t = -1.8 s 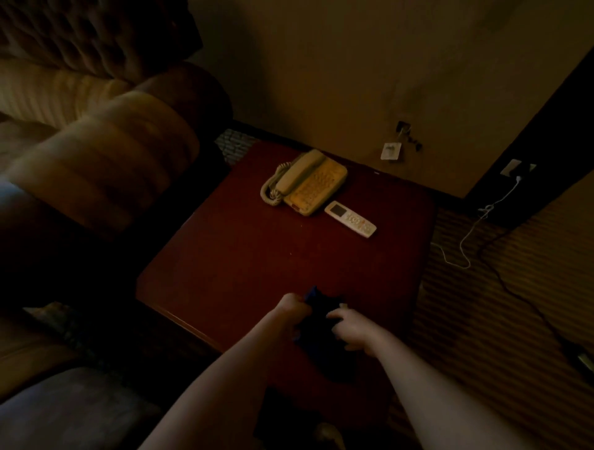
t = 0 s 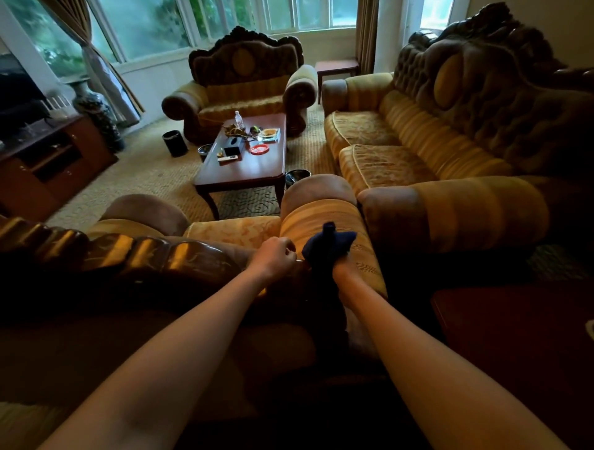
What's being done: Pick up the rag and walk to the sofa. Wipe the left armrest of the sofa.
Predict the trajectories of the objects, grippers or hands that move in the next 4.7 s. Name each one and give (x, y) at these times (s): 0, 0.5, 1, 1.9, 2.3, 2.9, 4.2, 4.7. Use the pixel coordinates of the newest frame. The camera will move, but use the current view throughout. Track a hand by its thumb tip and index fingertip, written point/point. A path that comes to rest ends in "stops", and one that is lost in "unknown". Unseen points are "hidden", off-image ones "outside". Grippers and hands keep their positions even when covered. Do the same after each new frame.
dark blue rag: hidden hidden (304, 263) (259, 275) (239, 274) (313, 291) (304, 271) (334, 284)
left hand: (292, 250)/(294, 251) (273, 244)/(275, 242) (260, 272)/(250, 260) (234, 303)/(238, 305) (230, 313)/(227, 311) (280, 343)/(273, 338) (314, 321)/(291, 326) (320, 322)/(297, 329)

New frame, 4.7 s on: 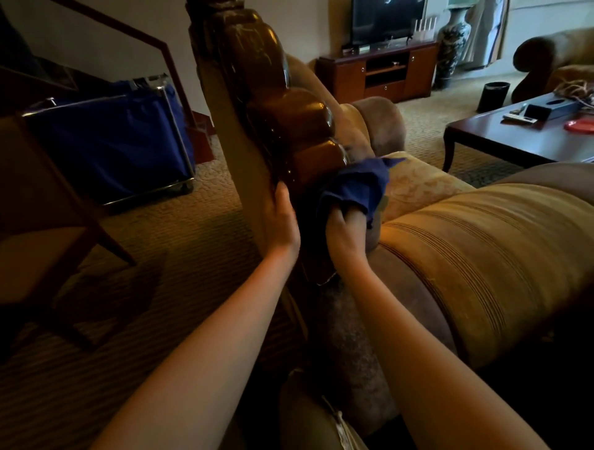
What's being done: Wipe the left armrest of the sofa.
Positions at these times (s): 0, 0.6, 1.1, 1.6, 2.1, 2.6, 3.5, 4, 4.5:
dark blue rag: (355, 188) (350, 227) (313, 142) (318, 254) (316, 248) (314, 242) (341, 233) (338, 230) (354, 268)
left hand: (281, 181)/(273, 179) (277, 196)/(280, 195) (242, 189)/(264, 183) (246, 230)/(264, 225) (246, 235)/(263, 230) (264, 244)/(250, 241) (303, 235)/(286, 226) (301, 238)/(293, 228) (299, 250)/(292, 243)
right hand: (329, 199)/(326, 203) (319, 236)/(316, 244) (279, 175)/(295, 143) (298, 285)/(295, 269) (315, 303)/(297, 277) (315, 267)/(305, 259) (349, 243)/(349, 224) (355, 219)/(357, 217) (346, 273)/(349, 265)

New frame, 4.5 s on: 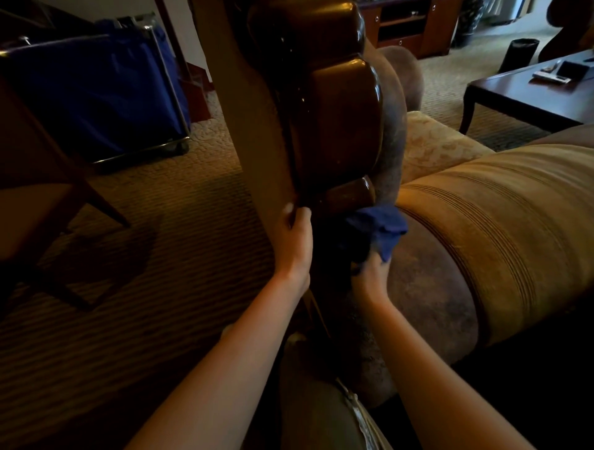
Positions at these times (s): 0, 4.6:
dark blue rag: (369, 232) (299, 251)
left hand: (307, 208)/(298, 200) (256, 257)/(270, 261)
right hand: (359, 236)/(363, 229) (297, 255)/(292, 245)

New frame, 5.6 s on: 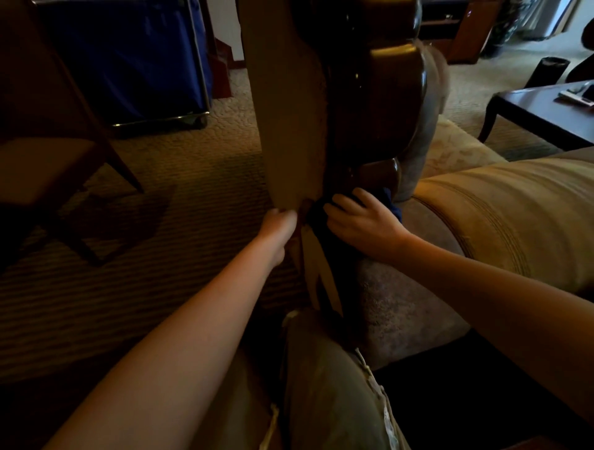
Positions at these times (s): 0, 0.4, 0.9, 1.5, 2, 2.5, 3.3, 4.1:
dark blue rag: (351, 208) (409, 8) (365, 142) (378, 170) (382, 173) (385, 188) (388, 208) (375, 153)
left hand: (293, 210)/(297, 214) (311, 169)/(316, 175) (296, 155)/(306, 165) (323, 139)/(320, 144) (313, 151)/(322, 162) (323, 168)/(326, 175) (319, 173)/(326, 179) (302, 145)/(324, 159)
right hand: (342, 218)/(341, 220) (406, 42)/(395, 13) (361, 165)/(338, 145) (362, 180)/(354, 189) (359, 189)/(364, 200) unknown

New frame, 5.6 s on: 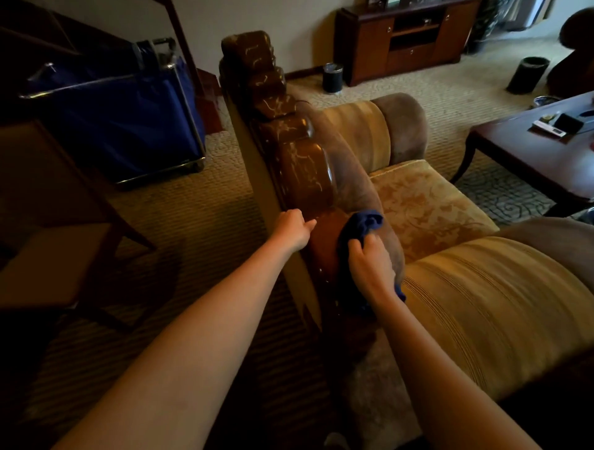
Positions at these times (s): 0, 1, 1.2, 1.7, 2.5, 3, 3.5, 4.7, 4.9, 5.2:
dark blue rag: (357, 241) (372, 249) (384, 274) (351, 240) (357, 227) (354, 227) (312, 253) (305, 305) (304, 314) (318, 279)
left hand: (313, 217)/(304, 231) (308, 224)/(303, 218) (306, 218)/(310, 218) (322, 197)/(330, 192) (349, 170)/(346, 168) (341, 187)/(348, 184) (333, 235)/(359, 242) unknown
right hand: (352, 237)/(350, 244) (375, 238)/(365, 246) (387, 263)/(372, 270) (325, 223)/(341, 218) (345, 190)/(352, 201) (340, 199)/(351, 210) (306, 232)/(327, 244) unknown

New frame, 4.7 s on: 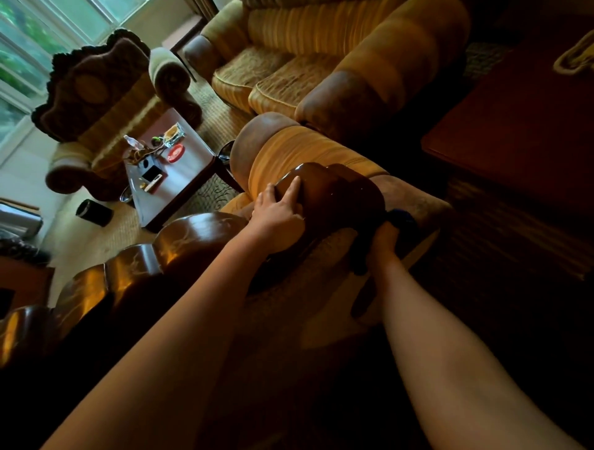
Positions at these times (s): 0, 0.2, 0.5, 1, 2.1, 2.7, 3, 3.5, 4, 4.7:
dark blue rag: (371, 212) (380, 212) (340, 196) (274, 290) (242, 203) (237, 218) (244, 222) (197, 215) (237, 219) (245, 219)

